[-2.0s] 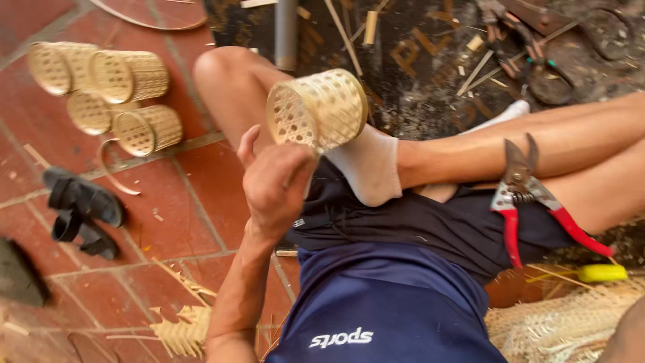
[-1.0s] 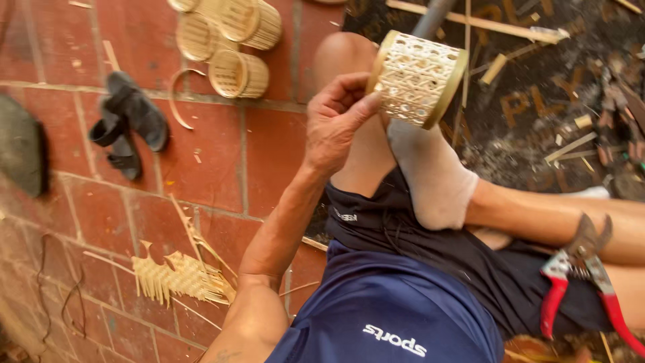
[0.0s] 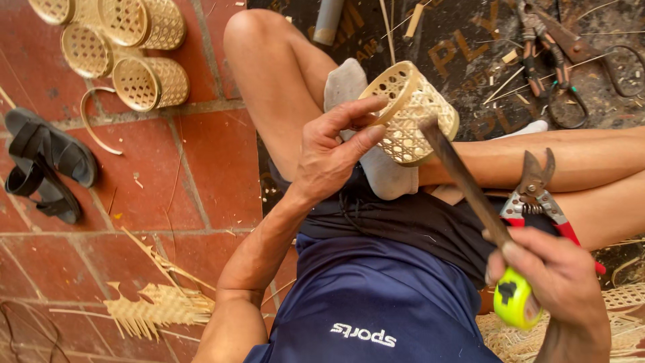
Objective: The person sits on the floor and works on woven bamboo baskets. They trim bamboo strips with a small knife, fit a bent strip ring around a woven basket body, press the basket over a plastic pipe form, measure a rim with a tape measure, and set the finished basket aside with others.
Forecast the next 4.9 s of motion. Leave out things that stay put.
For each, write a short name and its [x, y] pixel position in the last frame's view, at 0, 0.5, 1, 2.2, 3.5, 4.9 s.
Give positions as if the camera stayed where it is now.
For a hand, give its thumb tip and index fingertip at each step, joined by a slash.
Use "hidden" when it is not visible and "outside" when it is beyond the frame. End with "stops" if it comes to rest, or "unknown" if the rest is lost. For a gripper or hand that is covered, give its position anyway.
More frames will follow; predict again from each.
woven bamboo basket: [411, 113] [413, 140] [415, 147] [395, 130] [398, 111] [425, 87]
yellow tape measure: [517, 299] [525, 286] [527, 298] [461, 216] stops
left hand: [381, 133]/[383, 100] [374, 145]/[378, 121] [373, 149]/[377, 125] [389, 96]/[393, 79] [390, 158]/[387, 142] [373, 113]/[372, 89]
right hand: [512, 250]/[494, 237] [502, 239]/[481, 227] [497, 250]/[477, 234] [469, 174]/[496, 154] [411, 160]/[424, 144] [454, 100]/[468, 96]

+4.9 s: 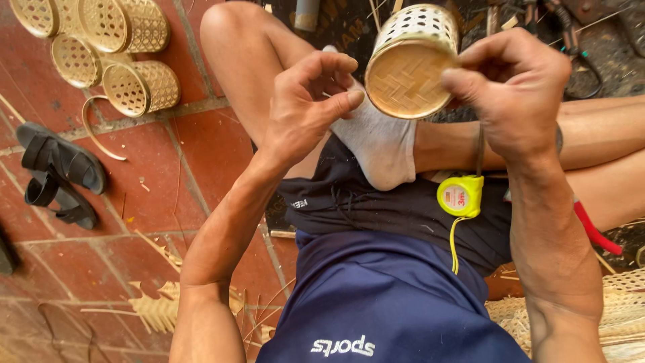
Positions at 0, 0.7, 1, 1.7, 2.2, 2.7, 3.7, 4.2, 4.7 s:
woven bamboo basket: [412, 63] [397, 99] [400, 111] [386, 94] [367, 105] [332, 93] [346, 126] [345, 129] [346, 133]
yellow tape measure: [460, 196] [460, 196] [460, 196] [460, 196] [460, 196] [451, 188] [481, 232] [482, 235] [477, 237]
left hand: [358, 96]/[355, 70] [366, 93]/[365, 76] [375, 120]/[373, 100] [341, 120]/[345, 112] [366, 150]/[358, 140] [290, 112]/[298, 99] [310, 128]/[306, 105] [305, 133]/[300, 112] [308, 141]/[303, 121]
right hand: [445, 75]/[460, 69] [421, 96]/[436, 78] [424, 98]/[438, 90] [442, 72]/[445, 60] [411, 112]/[419, 96] [432, 191]/[473, 147] [482, 206]/[469, 198] [480, 209]/[468, 199] [476, 212]/[464, 204]

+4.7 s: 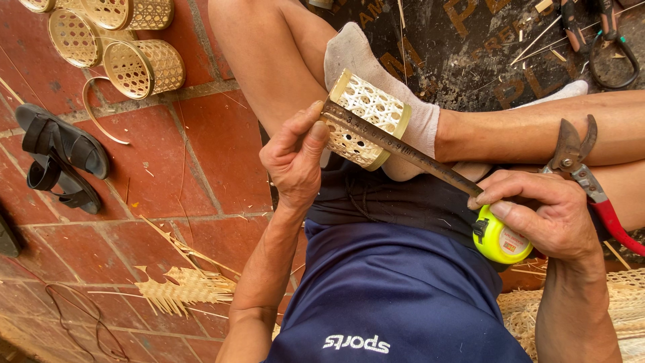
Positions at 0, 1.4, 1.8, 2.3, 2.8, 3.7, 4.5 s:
woven bamboo basket: [365, 120] [394, 123] [388, 93] [391, 99] [405, 93] [429, 121] [415, 142]
yellow tape measure: [502, 234] [484, 197] stops
left hand: [323, 128]/[318, 107] [379, 148]/[372, 131] [349, 70]/[347, 59] [364, 48]/[357, 45] [417, 44]/[403, 32] [419, 135]/[411, 90] [421, 172]/[396, 115]
right hand: [499, 207]/[486, 199] [437, 117]/[442, 106] [413, 74]/[442, 61] [428, 38]/[435, 31] [412, 145]/[413, 125] [395, 176]/[402, 161] [392, 182]/[394, 162]

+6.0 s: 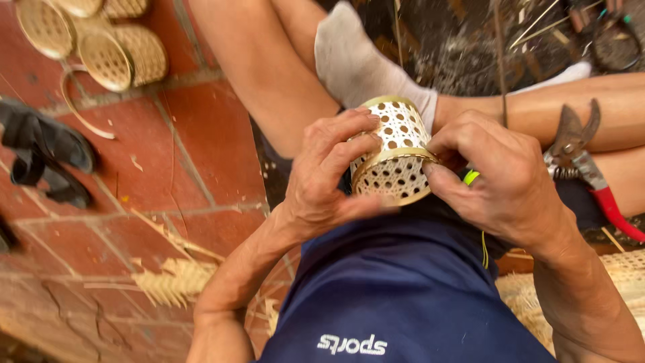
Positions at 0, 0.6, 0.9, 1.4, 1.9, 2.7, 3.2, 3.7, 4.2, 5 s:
woven bamboo basket: [393, 150] [388, 203] [388, 194] [167, 24] [146, 37] stops
yellow tape measure: [471, 178] [471, 178] [471, 178] [497, 158] [498, 154] [559, 222] [595, 261] stops
red-handled pruning shears: [572, 163] [572, 163] [572, 163] [572, 163] [572, 163] [572, 163] [586, 174] outside outside outside
left hand: [387, 170]/[371, 140] [374, 228]/[371, 231] [372, 216]/[367, 220] [119, 7]/outside [250, 70]/[245, 69] outside [395, 6]/outside outside outside outside
right hand: [433, 164]/[444, 150] [415, 246]/[414, 232] [405, 233]/[410, 220] [514, 111]/[538, 97] [458, 164]/[515, 134] [415, 123]/[437, 75] [523, 184]/[596, 162] [633, 224]/outside outside outside

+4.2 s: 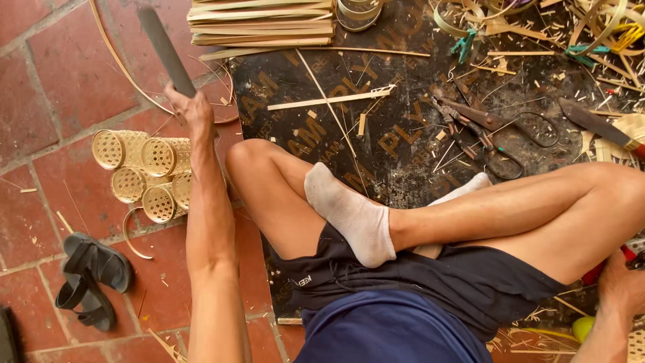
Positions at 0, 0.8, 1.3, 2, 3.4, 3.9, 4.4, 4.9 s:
red-handled pruning shears: [617, 260] [639, 280] stops
grey plastic pipe: [169, 58] [200, 96] stops
thin bamboo strip: [326, 101] [326, 101] [326, 101] [326, 101] [328, 110] [330, 109] [334, 107] [348, 92]
left hand: [197, 89]/[174, 74] [214, 115]/[187, 102] [299, 144]/[297, 139] [315, 149]/[313, 145] [323, 111]/[327, 101] [322, 107]/[323, 94] [329, 102]/[325, 100] [326, 99]/[326, 97]
right hand: [609, 248]/[622, 255] outside outside outside outside outside outside [636, 230]/[633, 226]

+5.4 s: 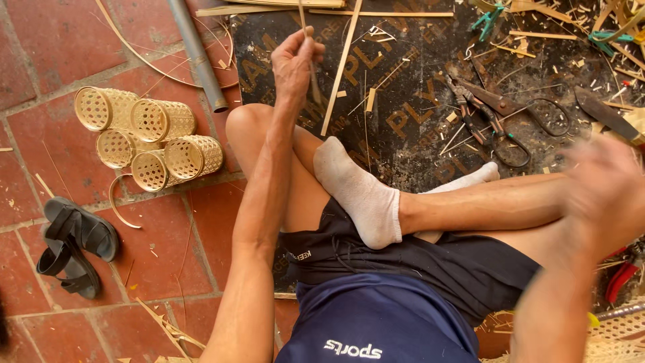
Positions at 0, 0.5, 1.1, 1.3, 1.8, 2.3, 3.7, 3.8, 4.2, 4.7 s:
flat bamboo strip: [342, 66] [362, 63] [357, 65] [363, 71] [348, 84] [371, 78] [387, 68] [391, 80] outside hidden
thin bamboo strip: [306, 42] [306, 53] [327, 65] [336, 65] [329, 51] [353, 74] [331, 63] [322, 70] [320, 68] [306, 82]
left hand: [312, 35]/[314, 26] [306, 40]/[305, 32] [331, 60]/[331, 54] [340, 67]/[340, 67] [344, 69]/[343, 65] [362, 99]/[362, 96] [333, 69]/[334, 66] [330, 75]/[329, 69] [327, 79]/[326, 74] [313, 87]/[304, 83]
right hand: [556, 153]/[556, 146] [368, 67]/[372, 75] [369, 69]/[368, 68] [372, 76]/[371, 75] [351, 107]/[353, 104] [371, 111]/[371, 108] [413, 108]/[409, 108] [418, 117]/[415, 117] outside outside

